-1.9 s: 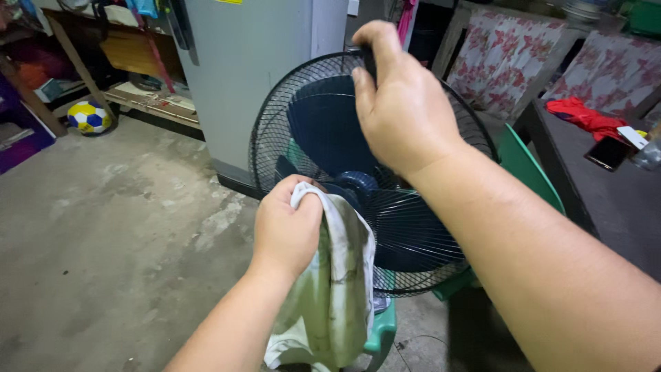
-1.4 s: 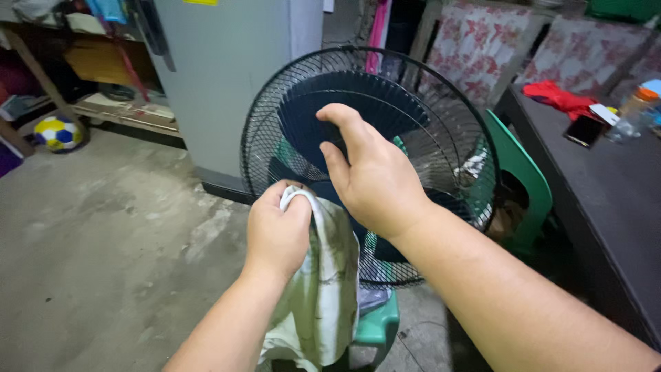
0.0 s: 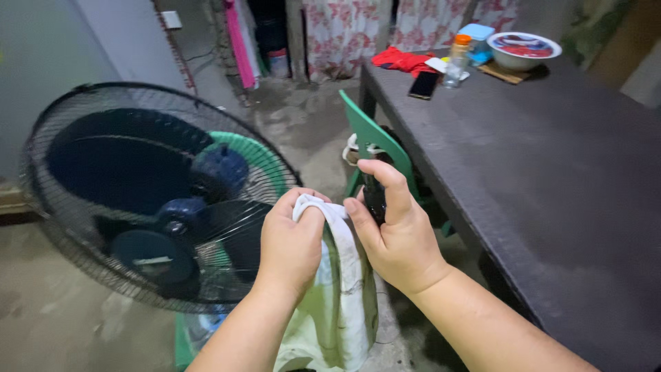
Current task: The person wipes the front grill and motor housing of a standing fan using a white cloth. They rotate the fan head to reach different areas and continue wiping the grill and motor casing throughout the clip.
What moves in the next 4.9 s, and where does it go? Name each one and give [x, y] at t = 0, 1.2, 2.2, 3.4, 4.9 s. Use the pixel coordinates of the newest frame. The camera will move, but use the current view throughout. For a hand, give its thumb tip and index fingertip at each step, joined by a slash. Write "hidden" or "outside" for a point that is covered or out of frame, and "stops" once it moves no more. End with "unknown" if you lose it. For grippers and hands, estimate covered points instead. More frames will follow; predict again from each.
white printed cloth: [336, 289] [518, 335] [520, 332] [353, 284] [215, 177]
small dark spray bottle: [376, 205] [617, 299] [622, 289] [622, 289] hidden
left hand: [317, 208]/[327, 203] [528, 256]/[535, 258] [529, 249]/[530, 249] [325, 188]/[349, 195] [110, 77]/[89, 39]
right hand: [349, 206]/[365, 164] [583, 299]/outside [613, 277]/outside [437, 256]/[412, 248] outside

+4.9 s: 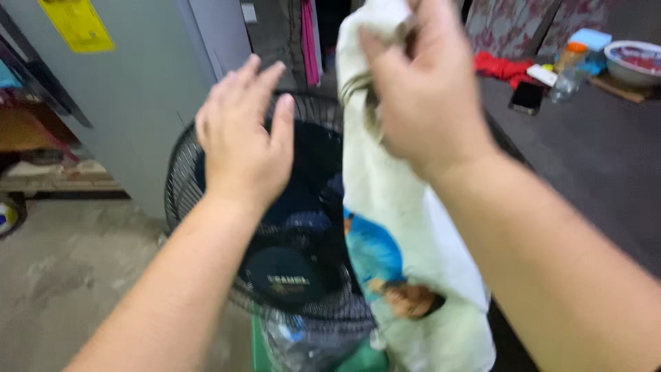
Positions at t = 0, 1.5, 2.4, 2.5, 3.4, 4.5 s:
black electric fan: [299, 217] [259, 186] [225, 192] [229, 190] [274, 202] [305, 194]
white printed cloth: [408, 217] [413, 270] [384, 226] [394, 229] [424, 273] [422, 283]
left hand: [288, 104]/[277, 67] [273, 99]/[270, 75] [281, 102]/[274, 80] [280, 102]/[273, 80] [375, 120]/[371, 102] [379, 126]/[369, 125]
right hand: [367, 33]/[374, 21] [441, 178]/[446, 166] [298, 90]/[311, 72] [329, 95]/[341, 81] [427, 168]/[427, 159] [436, 204]/[443, 187]

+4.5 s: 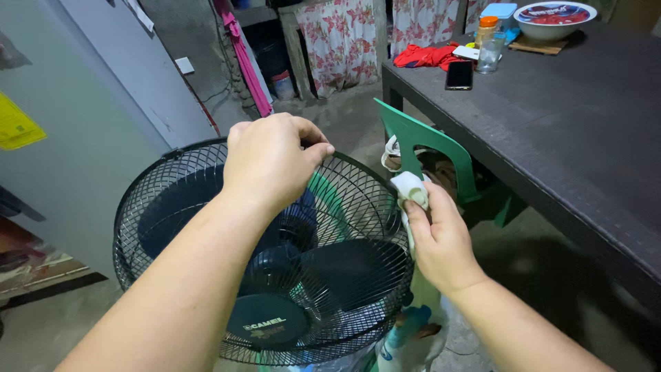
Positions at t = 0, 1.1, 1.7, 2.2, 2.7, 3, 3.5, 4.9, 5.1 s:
black electric fan: [266, 253] [275, 247] [273, 247] [263, 260] [248, 264] [244, 264] [235, 260] [242, 259] [247, 260]
white printed cloth: [418, 289] [423, 289] [417, 302] [409, 297] [400, 268] [377, 278] [286, 157] [293, 142] [242, 141]
left hand: [330, 151]/[321, 150] [336, 151]/[328, 152] [335, 154]/[327, 154] [314, 151]/[316, 138] [153, 160]/[154, 156] [154, 165]/[159, 159] [167, 155]/[168, 150] [171, 156]/[176, 151] [179, 158]/[184, 155]
right hand: [410, 207]/[413, 187] [408, 198]/[406, 181] [413, 206]/[413, 189] [343, 171]/[329, 145] [335, 170]/[329, 150] [283, 158]/[278, 139] [176, 151]/[166, 140] [280, 144]/[275, 129] [246, 145]/[238, 133]

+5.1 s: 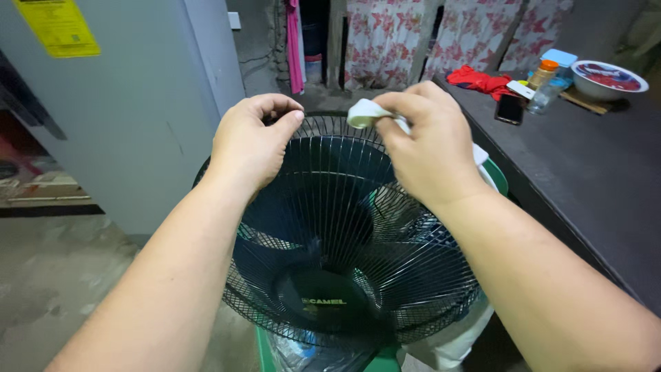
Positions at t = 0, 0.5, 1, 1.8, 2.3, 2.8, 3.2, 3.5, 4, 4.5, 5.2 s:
black electric fan: [336, 232] [336, 237] [332, 236] [320, 215] [294, 217] [294, 216] [301, 221] [308, 222] [314, 223] [320, 228] [322, 224]
white printed cloth: [377, 116] [372, 115] [368, 114] [334, 95] [334, 104] [332, 96] [307, 94] [305, 92] [259, 109] [262, 105] [252, 108]
left hand: [301, 115]/[300, 114] [299, 120]/[295, 113] [295, 122]/[291, 111] [226, 122]/[232, 130] [218, 122]/[224, 119] [216, 122]/[224, 121] [216, 128]/[225, 125] [181, 158]/[192, 157] [198, 157]/[204, 155] stops
right hand: [380, 121]/[375, 107] [367, 119]/[372, 102] [366, 122]/[371, 110] [339, 104]/[338, 90] [241, 119]/[239, 109] [245, 114]/[244, 100] [218, 123]/[222, 114] [211, 124]/[217, 115] [197, 156]/[193, 151] [270, 107]/[269, 98] [263, 107]/[260, 98]

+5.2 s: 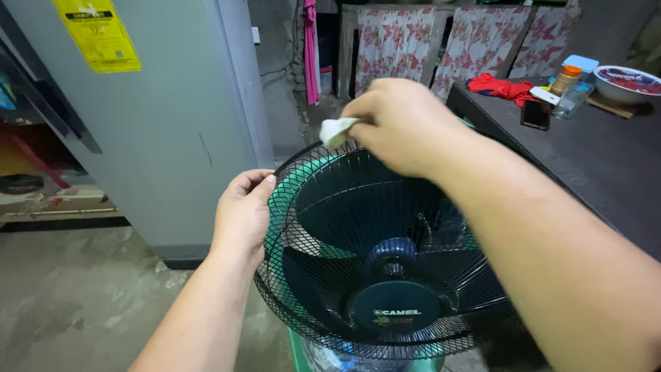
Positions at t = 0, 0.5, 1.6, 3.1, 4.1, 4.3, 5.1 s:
black electric fan: [398, 243] [398, 238] [424, 239] [402, 234] [430, 238] [438, 234] [446, 226]
white printed cloth: [339, 131] [444, 115] [444, 122] [526, 165] [548, 270] [550, 272] [551, 278]
left hand: [272, 175]/[276, 172] [265, 174]/[271, 172] [464, 181]/[424, 108] [459, 177]/[409, 107] [460, 166]/[414, 109] [460, 157]/[424, 100] [522, 186]/[485, 118]
right hand: [353, 131]/[345, 120] [458, 127]/[449, 111] [461, 119]/[449, 114] [531, 169]/[527, 167] [552, 196]/[541, 199] [548, 198]/[540, 198] [540, 202]/[531, 196]

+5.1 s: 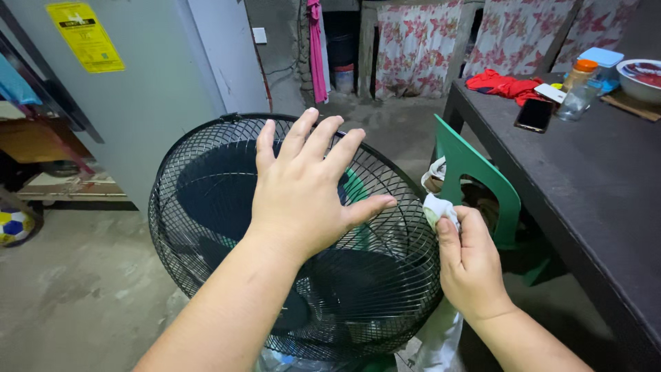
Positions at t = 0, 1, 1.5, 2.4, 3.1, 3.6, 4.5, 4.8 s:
black electric fan: [297, 240] [306, 243] [308, 241] [316, 240] [290, 249] [297, 252] [321, 238] [338, 226]
white printed cloth: [442, 305] [446, 301] [450, 286] [447, 307] [433, 318] [448, 297] [356, 152] [374, 178]
left hand: [388, 204]/[353, 131] [372, 191]/[347, 136] [355, 168]/[350, 135] [362, 177]/[358, 138] [346, 182]/[342, 144] [353, 181]/[350, 141] [357, 188]/[259, 135] [362, 180]/[272, 132]
right hand: [441, 221]/[441, 214] [418, 196]/[421, 190] [381, 160]/[388, 154] [437, 218]/[439, 213] [436, 211]/[428, 224] [462, 204]/[436, 204] [370, 149]/[340, 147] [378, 169]/[359, 193]

